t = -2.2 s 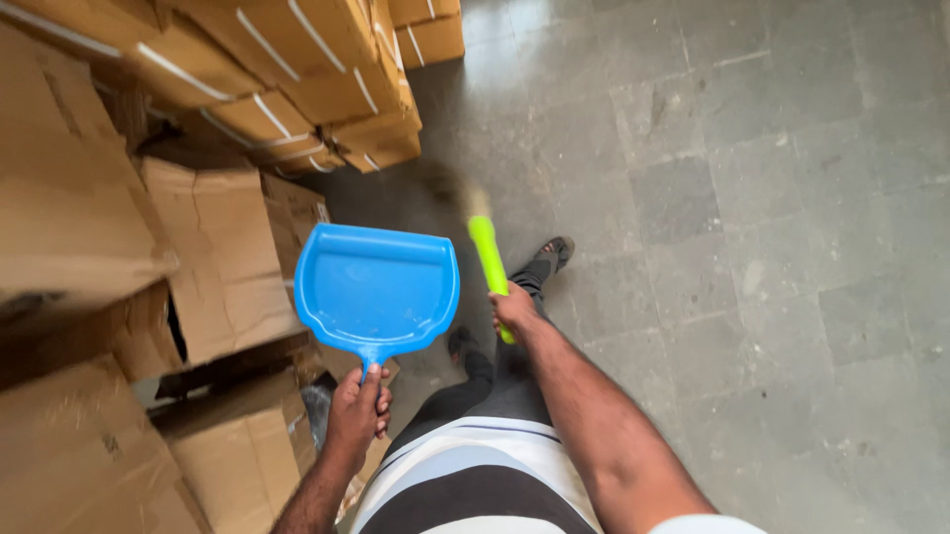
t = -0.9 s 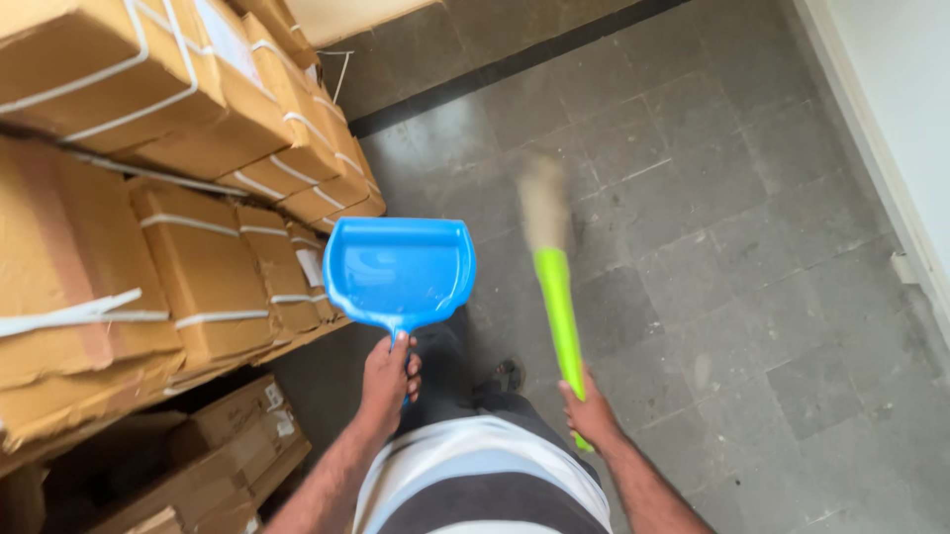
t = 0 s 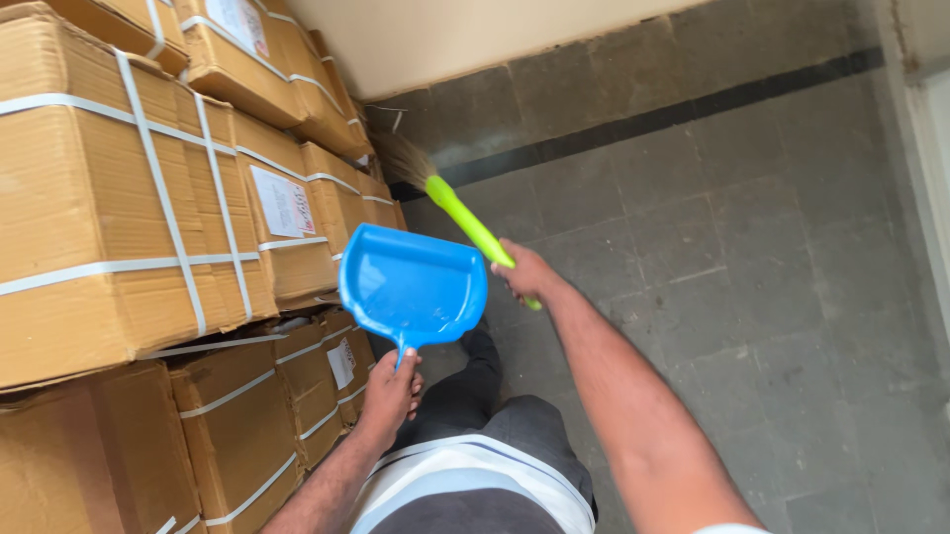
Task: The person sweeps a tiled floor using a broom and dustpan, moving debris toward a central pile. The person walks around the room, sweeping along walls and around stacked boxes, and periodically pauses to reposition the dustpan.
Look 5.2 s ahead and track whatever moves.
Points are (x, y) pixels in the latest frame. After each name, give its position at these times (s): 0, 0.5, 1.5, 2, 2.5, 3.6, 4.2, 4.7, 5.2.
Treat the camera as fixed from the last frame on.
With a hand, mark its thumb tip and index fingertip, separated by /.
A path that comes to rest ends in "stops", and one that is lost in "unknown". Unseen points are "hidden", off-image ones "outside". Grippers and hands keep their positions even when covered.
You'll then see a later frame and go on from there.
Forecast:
blue plastic dustpan: (413, 289) (427, 254) (600, 73) outside outside outside outside outside outside
grass broom with green handle: (447, 199) (571, 223) (738, 185) (810, 32) (852, 54) (815, 342) (783, 330) (864, 529) (767, 398)
left hand: (412, 349)/(419, 364) (426, 312)/(433, 327) (585, 127)/(585, 151) outside/(668, 6) outside outside outside outside outside
right hand: (496, 269)/(500, 246) (551, 306)/(554, 308) (702, 234)/(698, 240) (745, 116)/(761, 114) (791, 73)/(786, 82) (770, 336)/(756, 332) (730, 335)/(726, 320) (807, 438)/(781, 466) (779, 365)/(773, 344)

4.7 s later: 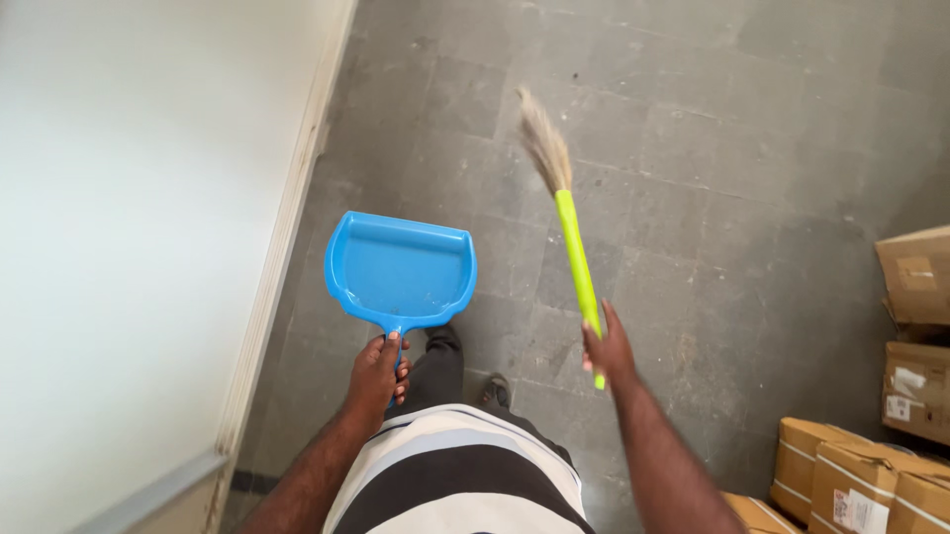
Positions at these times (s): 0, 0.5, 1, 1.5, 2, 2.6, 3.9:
blue plastic dustpan: (401, 274) (414, 209) (393, 146) (422, 123) (500, 71) (454, 131) (491, 259)
grass broom with green handle: (568, 220) (576, 351) (539, 161) (633, 277) (594, 71) (558, 176) (490, 144)
left hand: (395, 335)/(407, 350) (394, 257)/(400, 278) (376, 200)/(384, 221) (411, 174)/(421, 193) (503, 119)/(511, 140) (489, 169)/(504, 182) (543, 272)/(559, 272)
right hand: (583, 326)/(604, 301) (566, 388)/(553, 399) (538, 225)/(558, 225) (612, 329)/(613, 348) (603, 128)/(608, 142) (641, 176)/(630, 176) (541, 159)/(540, 161)

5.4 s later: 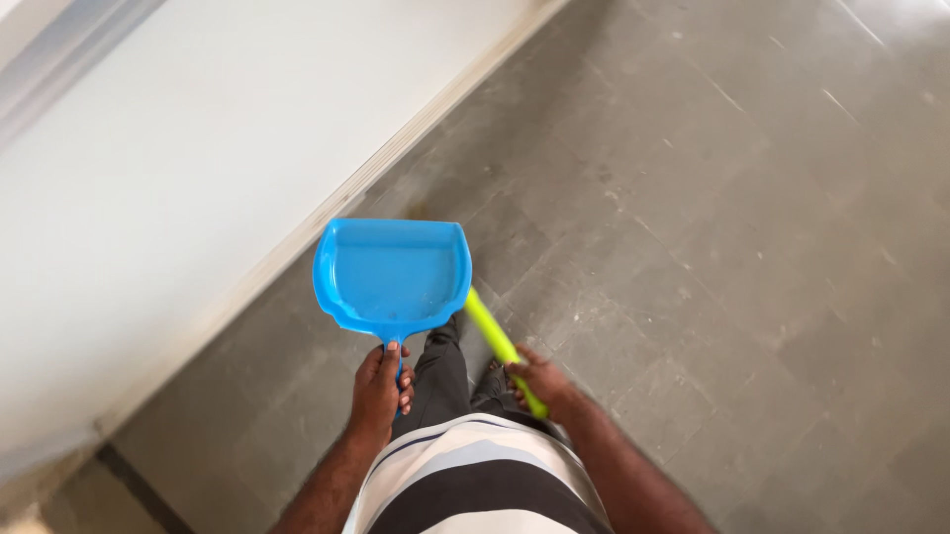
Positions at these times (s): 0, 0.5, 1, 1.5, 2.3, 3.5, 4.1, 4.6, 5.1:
blue plastic dustpan: (392, 280) (427, 201) (472, 180) (518, 163) (692, 167) (634, 135) (596, 80) outside outside
grass broom with green handle: (477, 307) (639, 237) (555, 358) (668, 278) (749, 239) (670, 169) (726, 102) (634, 84) (726, 122)
left hand: (393, 345)/(407, 358) (402, 252)/(406, 271) (437, 218)/(436, 239) (480, 201)/(474, 223) (662, 210)/(652, 232) (636, 191)/(634, 214) (595, 128)/(597, 151) (613, 14)/(609, 46) (652, 17)/(645, 47)
right hand: (512, 368)/(519, 349) (623, 302)/(639, 297) (522, 387)/(518, 395) (617, 311)/(618, 315) (719, 286)/(713, 293) (713, 256)/(706, 244) (731, 195)/(740, 181) (637, 131)/(633, 133) (741, 203)/(739, 202)

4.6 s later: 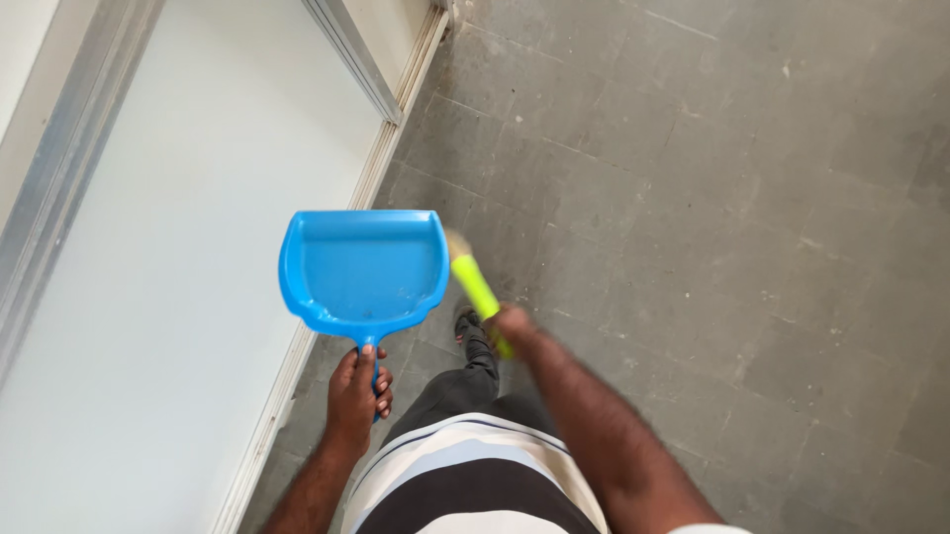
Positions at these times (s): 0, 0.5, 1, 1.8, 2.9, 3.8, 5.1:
blue plastic dustpan: (364, 274) (430, 247) (517, 240) (644, 269) (815, 286) (871, 137) outside
grass broom with green handle: (466, 270) (562, 292) (615, 278) (665, 368) (747, 347) (798, 305) outside
left hand: (366, 347)/(384, 360) (416, 306)/(427, 323) (487, 289)/(488, 309) (613, 319)/(605, 337) (778, 336)/(762, 354) (840, 188)/(822, 209) outside
right hand: (486, 320)/(486, 313) (599, 395)/(605, 371) (606, 384)/(631, 371) (645, 430)/(645, 429) (735, 414)/(728, 426) (781, 366)/(775, 365) outside

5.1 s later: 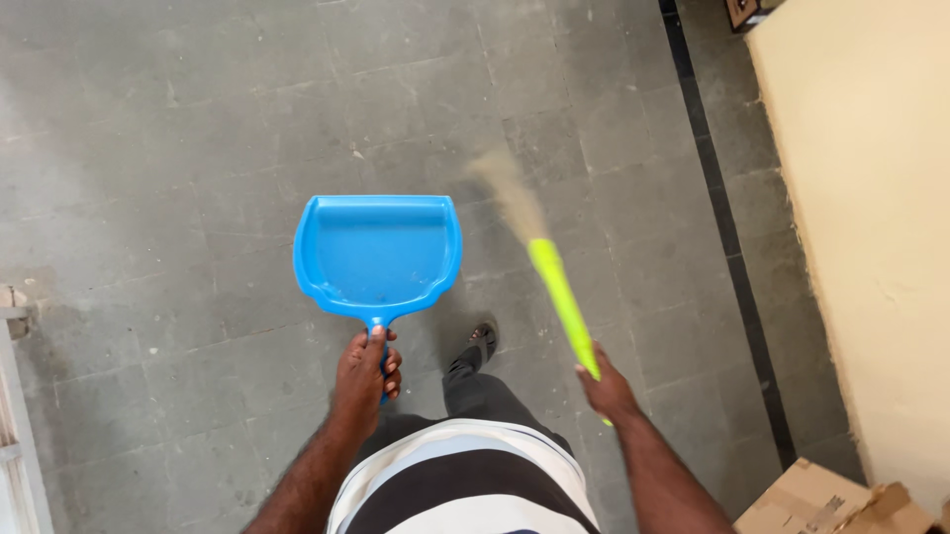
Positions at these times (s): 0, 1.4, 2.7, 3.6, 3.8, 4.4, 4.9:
blue plastic dustpan: (377, 258) (266, 156) outside outside outside (303, 158) (198, 123)
grass broom with green handle: (546, 263) (548, 169) (422, 28) outside outside (306, 125) (134, 49)
left hand: (377, 328)/(392, 339) (284, 216)/(304, 229) (208, 11)/(235, 28) outside outside (350, 121)/(362, 113) (243, 66)/(254, 60)
right hand: (575, 364)/(592, 335) (547, 222)/(555, 231) (467, 57)/(479, 61) outside outside (339, 50)/(349, 51) outside

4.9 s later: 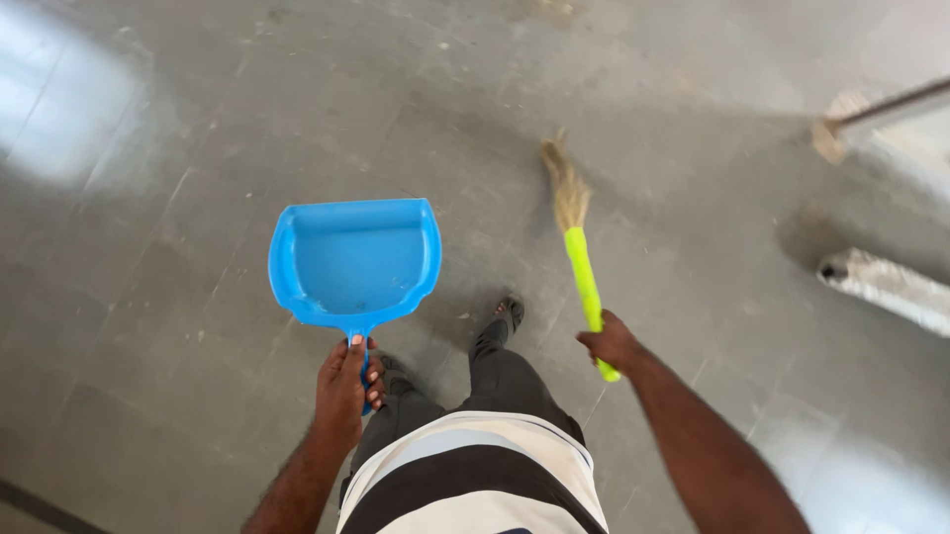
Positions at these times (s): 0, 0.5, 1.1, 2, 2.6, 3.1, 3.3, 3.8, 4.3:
blue plastic dustpan: (355, 266) (326, 295) (293, 250) (208, 63) (162, 114) (242, 57) outside outside outside
grass broom with green handle: (576, 246) (426, 301) (548, 157) (522, 92) (298, 140) (567, 42) (592, 38) (631, 63) (645, 40)
left hand: (357, 341)/(373, 350) (351, 356)/(369, 363) (326, 308)/(345, 316) (228, 128)/(249, 143) (202, 171)/(225, 183) (263, 116)/(281, 132) (321, 48)/(336, 70) outside outside
right hand: (579, 337)/(593, 330) (505, 343)/(506, 323) (579, 242)/(584, 238) (522, 168)/(531, 172) (347, 169)/(347, 156) (562, 90)/(564, 95) (592, 123)/(601, 118) (634, 115)/(633, 122) (686, 112)/(675, 120)

